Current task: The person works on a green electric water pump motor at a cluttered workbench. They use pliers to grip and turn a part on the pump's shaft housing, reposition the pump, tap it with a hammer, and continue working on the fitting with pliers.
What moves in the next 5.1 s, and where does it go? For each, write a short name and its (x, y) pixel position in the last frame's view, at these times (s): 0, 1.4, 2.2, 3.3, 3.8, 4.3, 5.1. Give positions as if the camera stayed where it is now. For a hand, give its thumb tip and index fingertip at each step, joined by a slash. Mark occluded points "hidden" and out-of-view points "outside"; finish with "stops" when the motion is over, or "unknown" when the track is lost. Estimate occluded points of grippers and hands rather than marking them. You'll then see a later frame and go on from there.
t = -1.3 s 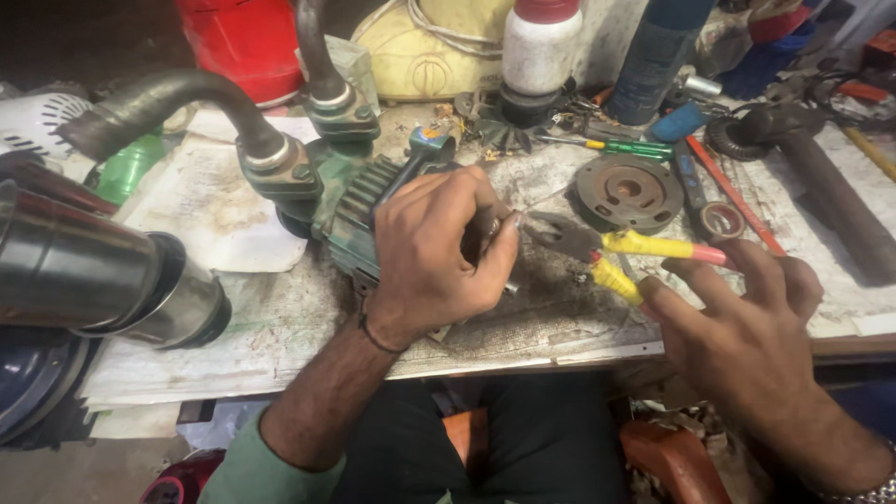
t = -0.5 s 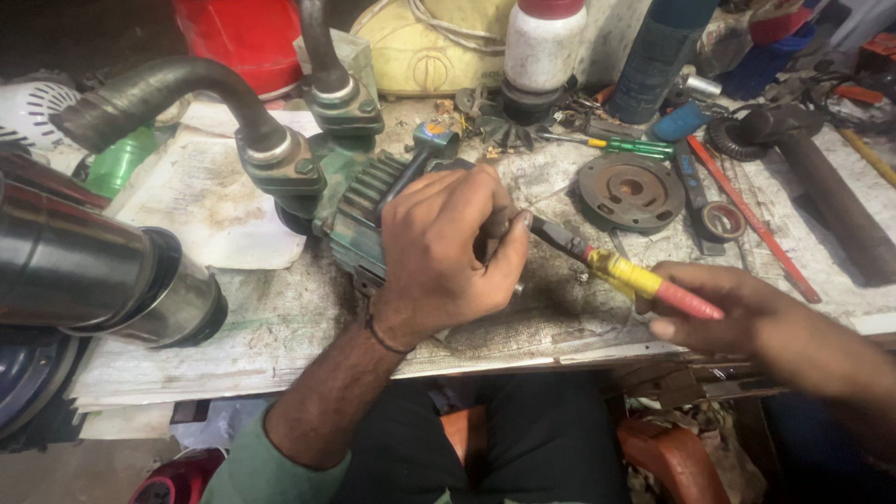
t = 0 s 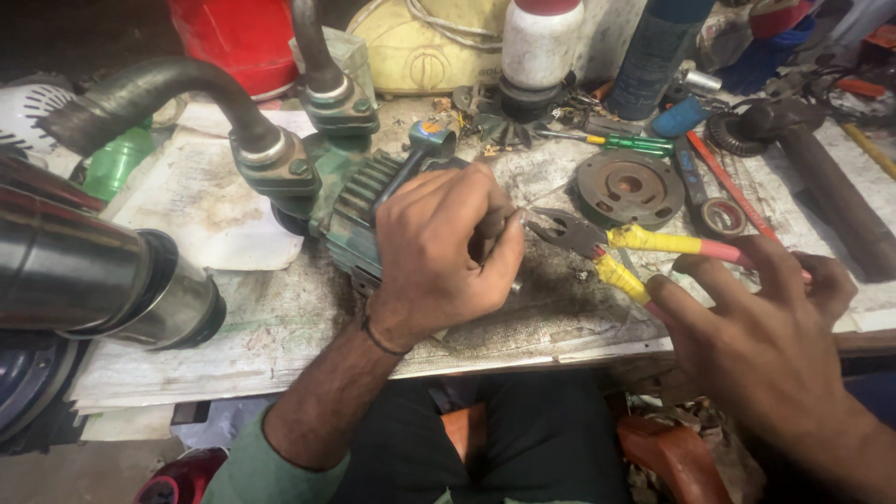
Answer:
pliers with yellow and red handles: (616, 253) (657, 327) (659, 356) (751, 350) outside hidden hidden
left hand: (513, 217)/(488, 223) (463, 249)/(386, 276) unknown
right hand: (672, 320)/(664, 295) (728, 429)/(707, 369) outside/(717, 437) outside unknown

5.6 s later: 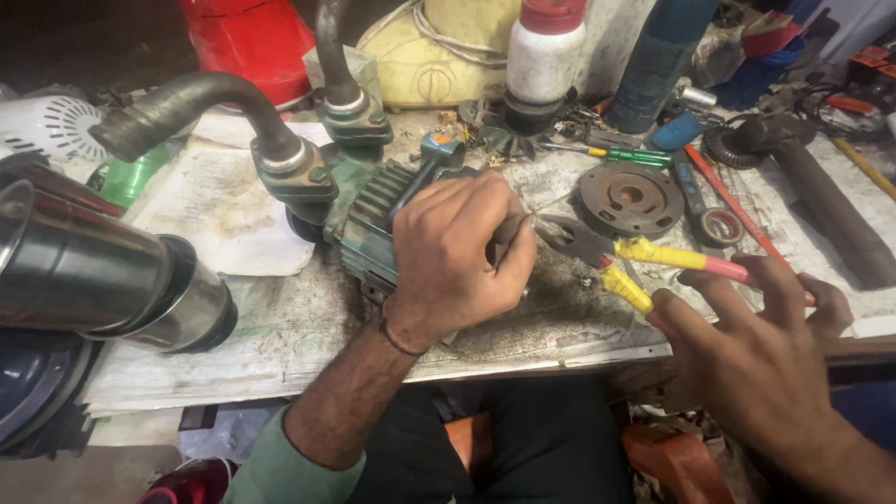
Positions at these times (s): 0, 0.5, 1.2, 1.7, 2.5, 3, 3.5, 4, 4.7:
pliers with yellow and red handles: (622, 263) (609, 284) (641, 260) (611, 242) (603, 281) (603, 255) (605, 298) (711, 352) (674, 371)
small amber screwdriver: hidden hidden hidden hidden hidden hidden hidden (538, 366) (465, 397)
left hand: (524, 220)/(497, 230) (502, 215)/(474, 223) (552, 200)/(523, 208) (487, 174)/(450, 183) (454, 202)/(406, 210) (446, 185)/(396, 194) (419, 210)/(352, 220) (586, 382)/(564, 336) (512, 400)/(492, 377)
right hand: (664, 327)/(665, 305) (646, 352)/(638, 303) (698, 345)/(693, 303) (653, 315)/(664, 286) (649, 371)/(630, 330) (705, 356)/(663, 304) (673, 406)/(651, 365) (840, 499)/(813, 436) outside/(758, 437)

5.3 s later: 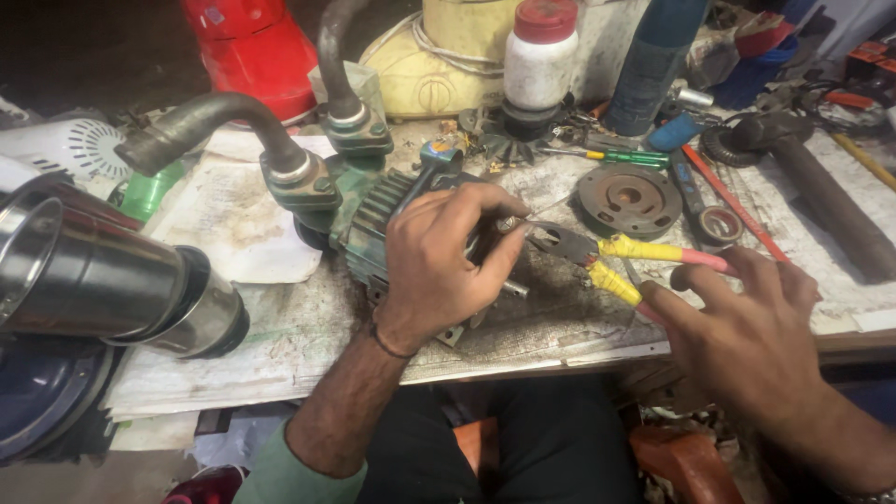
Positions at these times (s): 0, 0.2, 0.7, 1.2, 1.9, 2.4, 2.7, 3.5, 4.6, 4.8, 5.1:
pliers with yellow and red handles: (609, 260) (599, 256) (574, 251) (555, 251) (604, 296) (625, 291) (631, 284) (652, 282) (576, 297) stops
green electric water pump: (381, 217) (381, 217) (381, 217) (381, 217) (381, 217) (381, 217) (381, 217) (381, 217) (392, 255) stops
small amber screwdriver: (504, 224) (498, 223) (480, 216) (453, 210) (501, 250) (536, 212) (626, 295) (617, 315) (464, 302) stops
left hand: (521, 232)/(512, 212) (513, 229)/(507, 211) (489, 218)/(482, 204) (460, 213)/(451, 199) (521, 264)/(505, 244) (568, 208)/(540, 187) (639, 359)/(645, 354) (615, 365)/(612, 361) (487, 245)/(469, 242) stops
right hand: (663, 322)/(656, 296) (649, 303)/(637, 283) (612, 284)/(607, 253) (600, 307)/(589, 277) (638, 360)/(623, 325) (664, 357)/(657, 321) (677, 348)/(659, 305) (694, 329)/(691, 314) (639, 342)/(616, 324) (623, 343)/(606, 324) (619, 338)/(618, 318)

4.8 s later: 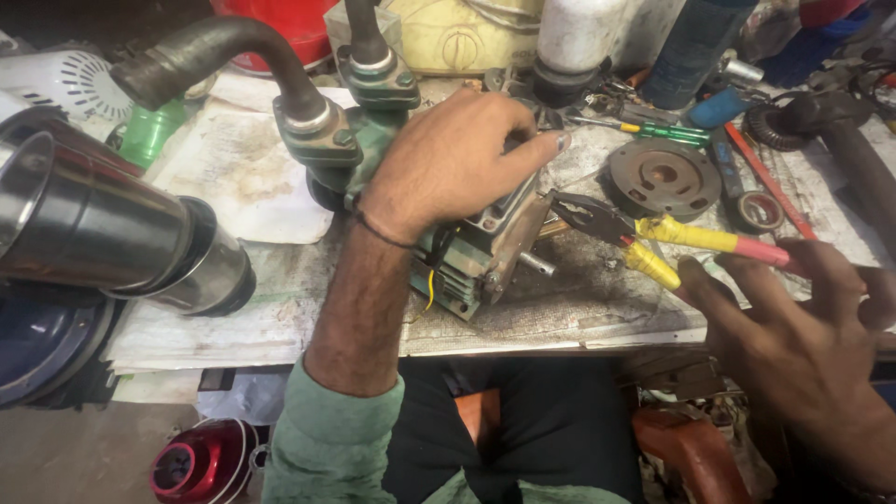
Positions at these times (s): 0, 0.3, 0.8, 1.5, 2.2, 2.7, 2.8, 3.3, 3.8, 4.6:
pliers with yellow and red handles: (645, 242) (645, 246) (611, 244) (624, 248) (613, 237) (607, 235) (605, 225) (606, 237) (641, 229) (608, 226)
left hand: (558, 142)/(522, 149) (560, 145)/(527, 148) (529, 145)/(505, 148) (517, 140)/(499, 142) (513, 130)/(493, 136) (514, 121)/(491, 127) (512, 117)/(490, 125) (521, 117)/(496, 125) (524, 113)/(498, 123) (516, 114)/(495, 125)
right hand: (717, 298)/(697, 270) (700, 294)/(707, 266) (655, 300)/(676, 226) (691, 323)/(669, 261) (678, 314)/(683, 221) (663, 304)/(657, 217) (658, 278)/(676, 211) (666, 288)/(677, 215) (666, 274)/(663, 271) (647, 289)/(651, 266)

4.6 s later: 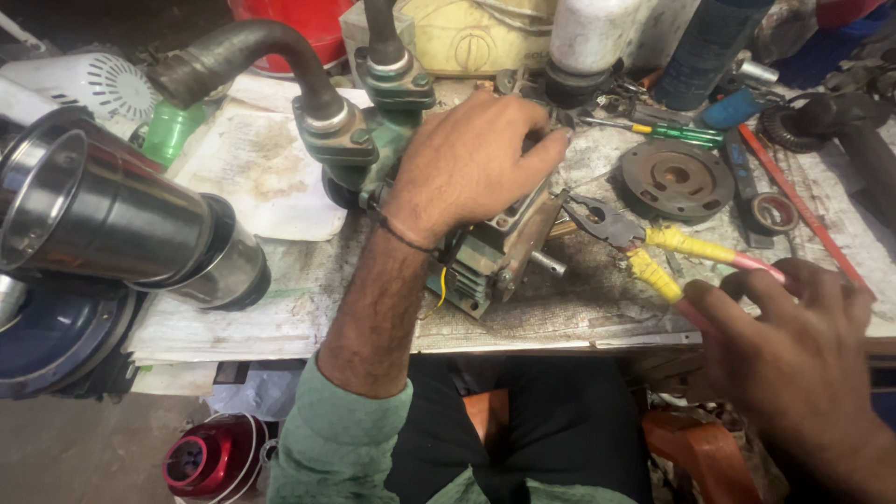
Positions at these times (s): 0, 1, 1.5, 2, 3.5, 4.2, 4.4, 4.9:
pliers with yellow and red handles: (651, 252) (651, 252) (658, 258) (595, 332) (578, 282) (582, 265) (584, 256) (591, 255)
green electric water pump: (420, 182) (424, 181) (421, 189) (428, 196) (445, 172) (454, 161) (458, 157) (461, 149)
left hand: (561, 135)/(533, 145) (564, 136)/(532, 146) (563, 146)/(534, 150) (546, 157)/(529, 156) (540, 137)/(523, 142) (546, 126)/(529, 133) (549, 121)/(532, 128) (553, 111)/(536, 121)
right hand: (696, 324)/(702, 299) (695, 323)/(698, 303) (716, 342)/(705, 292) (641, 401)/(640, 369) (629, 349)/(630, 271) (631, 325)/(634, 244) (625, 290)/(640, 242) (636, 286)/(649, 242)

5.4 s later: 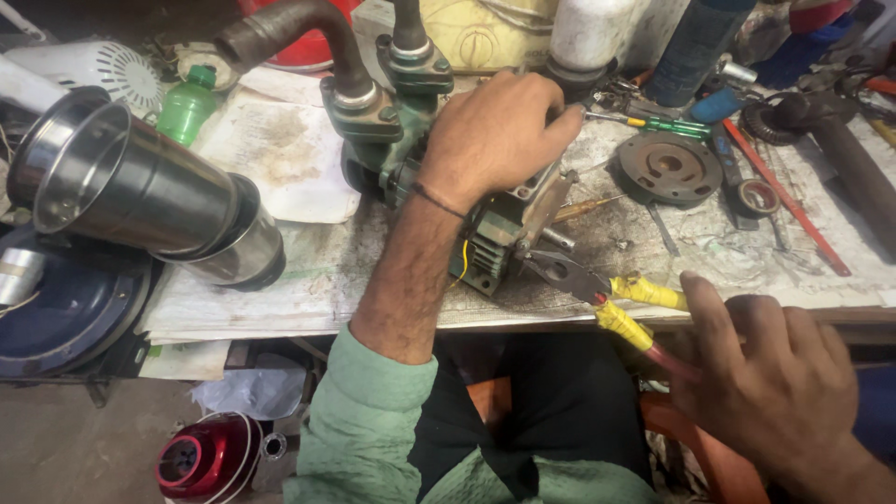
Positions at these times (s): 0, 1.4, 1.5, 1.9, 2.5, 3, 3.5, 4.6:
pliers with yellow and red handles: (617, 302) (633, 301) (634, 300) (626, 311) (627, 305) (662, 283) (626, 282) (635, 261)
green electric water pump: (444, 164) (451, 153) (449, 154) (446, 153) (446, 156) (460, 149) (473, 151) (472, 144)
left hand: (577, 113)/(549, 122) (598, 98)/(565, 105) (595, 97)/(562, 106) (593, 98)/(561, 105) (599, 104)/(563, 108) (572, 154)/(569, 103) (572, 154)/(571, 111) (572, 124)/(572, 90)
right hand: (672, 348)/(694, 280) (693, 391)/(687, 347) (695, 386)/(684, 342) (696, 391)/(668, 329) (713, 407)/(697, 365) (713, 361)/(711, 335) (691, 341)/(672, 316) (698, 336)/(681, 309)

